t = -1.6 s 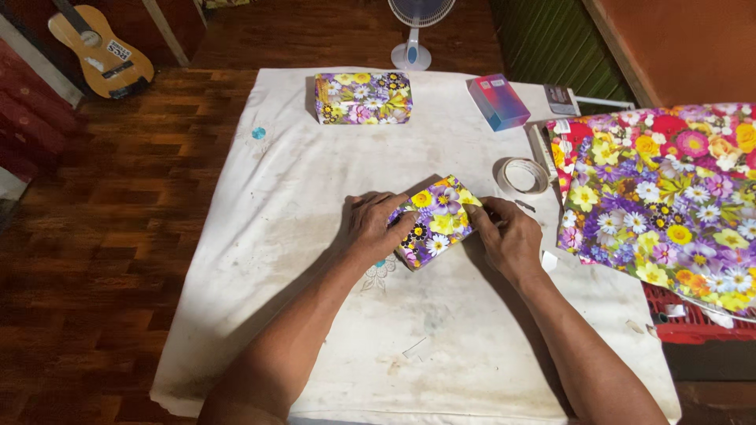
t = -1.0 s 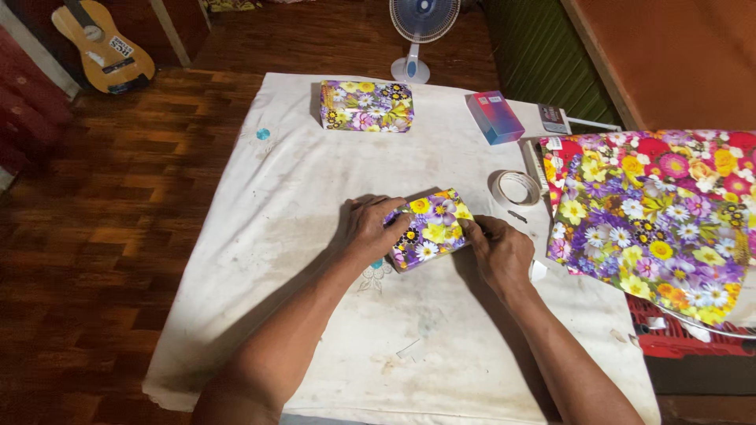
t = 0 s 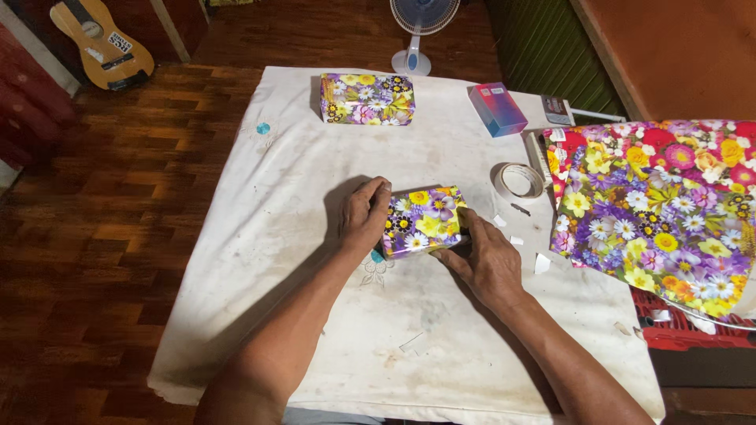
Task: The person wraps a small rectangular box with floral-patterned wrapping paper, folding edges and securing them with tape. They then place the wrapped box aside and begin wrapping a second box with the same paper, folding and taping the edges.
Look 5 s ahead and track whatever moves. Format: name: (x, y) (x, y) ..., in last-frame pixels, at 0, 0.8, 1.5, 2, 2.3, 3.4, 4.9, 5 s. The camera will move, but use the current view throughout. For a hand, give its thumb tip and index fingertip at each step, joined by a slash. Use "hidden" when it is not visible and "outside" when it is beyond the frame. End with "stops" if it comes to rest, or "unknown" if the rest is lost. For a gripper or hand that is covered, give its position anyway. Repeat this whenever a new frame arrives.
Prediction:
small floral-wrapped box: (423, 221) (417, 202) (412, 124) (373, 83) (373, 80) (373, 96) stops
larger floral-wrapped box: (367, 99) (367, 99) (367, 99) (367, 99) (367, 99) (372, 111) (370, 125) (371, 126)
left hand: (385, 189)/(384, 187) (362, 181)/(358, 179) (351, 176)/(349, 167) (363, 179)/(362, 172) (365, 179)/(364, 175) (336, 142)/(299, 111) (335, 128)/(319, 121) (332, 125)/(314, 116)
right hand: (435, 255)/(463, 209) (443, 222)/(454, 200) (454, 138)/(447, 142) (404, 81)/(407, 95) (410, 83)/(421, 95) (403, 135)/(422, 107) (402, 126)/(413, 128) (402, 125)/(414, 128)

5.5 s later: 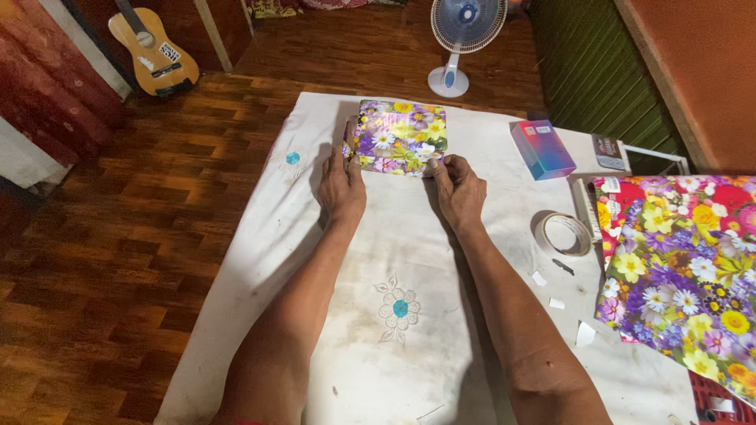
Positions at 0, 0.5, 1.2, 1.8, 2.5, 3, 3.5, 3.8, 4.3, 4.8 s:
purple and yellow floral wrapping sheet: (695, 295) (695, 295) (695, 295) (695, 295) (695, 295) (718, 298) (743, 299) outside (440, 272) (410, 289)
left hand: (355, 159)/(338, 144) (357, 160)/(337, 146) (344, 168)/(329, 146) (389, 220)/(383, 203) (396, 227)/(389, 211) (400, 236)/(397, 223) (401, 235)/(398, 222) (402, 236)/(398, 221) (395, 229)/(394, 214) (363, 195)/(371, 184)
right hand: (433, 161)/(442, 161) (434, 161)/(441, 149) (443, 173)/(453, 155) (446, 201)/(451, 187) (621, 277)/(632, 268) (600, 284)/(611, 287) (642, 285)/(644, 294) (687, 289)/(696, 279) (449, 385)/(449, 374) (437, 391)/(443, 377)

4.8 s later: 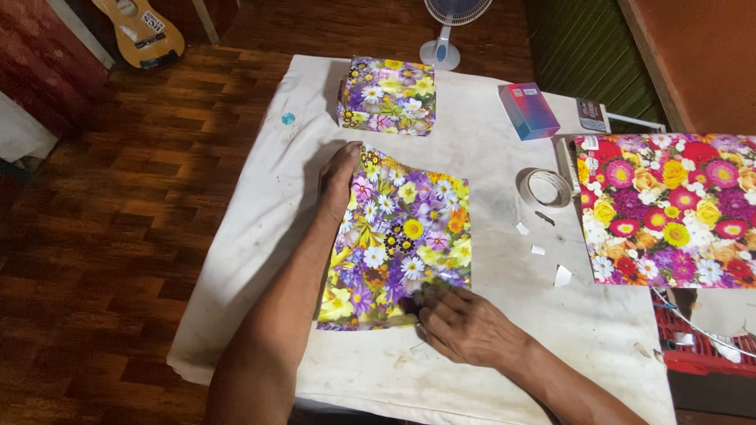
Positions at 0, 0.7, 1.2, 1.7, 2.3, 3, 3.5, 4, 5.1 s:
purple and yellow floral wrapping sheet: (398, 238) (429, 253) stops
left hand: (353, 153)/(361, 144) (381, 183)/(378, 161) (378, 173)/(376, 166) (379, 175)/(377, 167) (380, 173)/(378, 167) (381, 177)/(380, 170) (381, 178)/(378, 172) (383, 181)/(380, 176) (384, 184)/(380, 180)
right hand: (422, 328)/(428, 315) (401, 254)/(400, 215) (434, 212)/(449, 177) (433, 196)/(451, 165) (390, 217)/(400, 179) (407, 224)/(413, 186) (361, 336)/(358, 281) (359, 363)/(347, 302) (379, 372)/(368, 311)

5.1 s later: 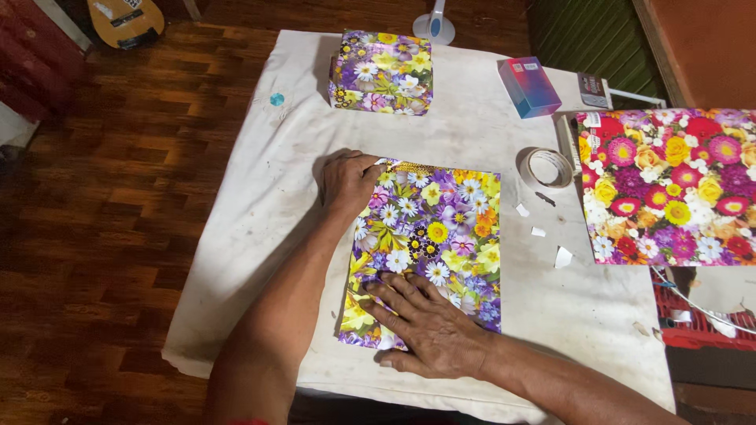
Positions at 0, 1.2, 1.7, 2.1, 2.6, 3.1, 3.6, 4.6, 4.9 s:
purple and yellow floral wrapping sheet: (424, 251) (424, 251) (424, 251) (424, 251) (426, 234) (430, 187) (423, 189) (425, 237) (450, 236)
left hand: (381, 168)/(377, 164) (422, 211)/(414, 183) (420, 211)/(417, 187) (374, 166)/(371, 150) (370, 166)/(373, 162) (373, 159)/(367, 156) (357, 135)/(362, 151) (365, 161)/(359, 155) (431, 226)/(430, 181)
right hand: (381, 361)/(368, 300) (422, 319)/(428, 269) (481, 332)/(479, 296) (503, 333)/(501, 299) (501, 315)/(497, 297) (493, 165)/(489, 181) (485, 166)/(483, 182) unknown

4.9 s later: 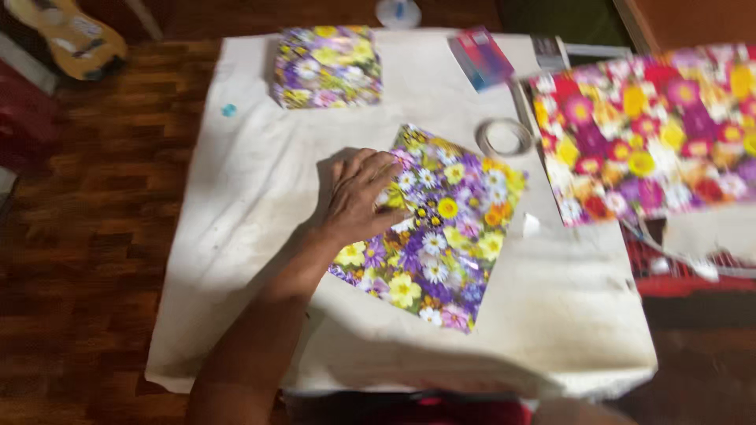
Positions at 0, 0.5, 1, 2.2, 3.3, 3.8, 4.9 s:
purple and yellow floral wrapping sheet: (425, 227) (432, 230) (436, 229) (414, 215) (419, 239) (428, 235) (422, 244)
left hand: (403, 219)/(397, 174) (406, 218)/(398, 184) (389, 198)/(390, 191) (355, 160)/(376, 149) (371, 176)/(356, 152) (372, 178)/(359, 160) (370, 177)/(359, 163)
right hand: outside/(446, 416) (416, 341)/(424, 284) (416, 333)/(419, 304) (488, 145)/(494, 148) (404, 266)/(405, 221) (407, 220)/(416, 178) (383, 333)/(374, 282)

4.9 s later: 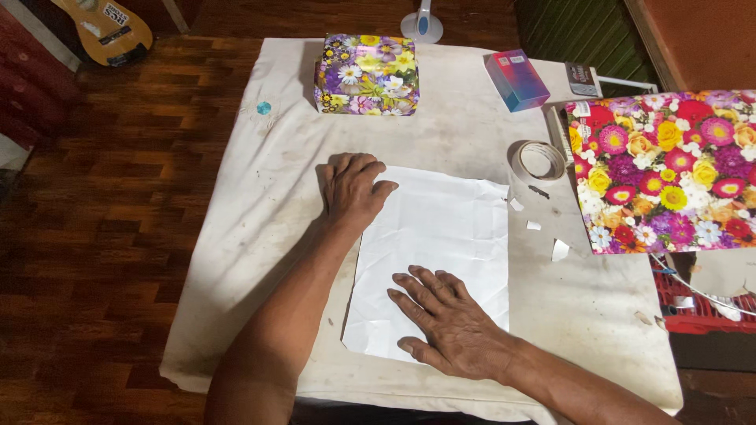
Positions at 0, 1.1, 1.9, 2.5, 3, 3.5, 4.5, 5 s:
iridescent pink and blue box: (516, 80) (516, 80) (516, 80) (516, 80) (516, 80) (516, 80) (455, 222) (444, 240)
right hand: (404, 344)/(395, 292) (536, 205)/(545, 181) (569, 204)/(568, 200) (555, 208)/(556, 200) (552, 182)/(566, 192) (514, 107)/(554, 82) (481, 259)/(478, 209) (470, 280)/(463, 234)

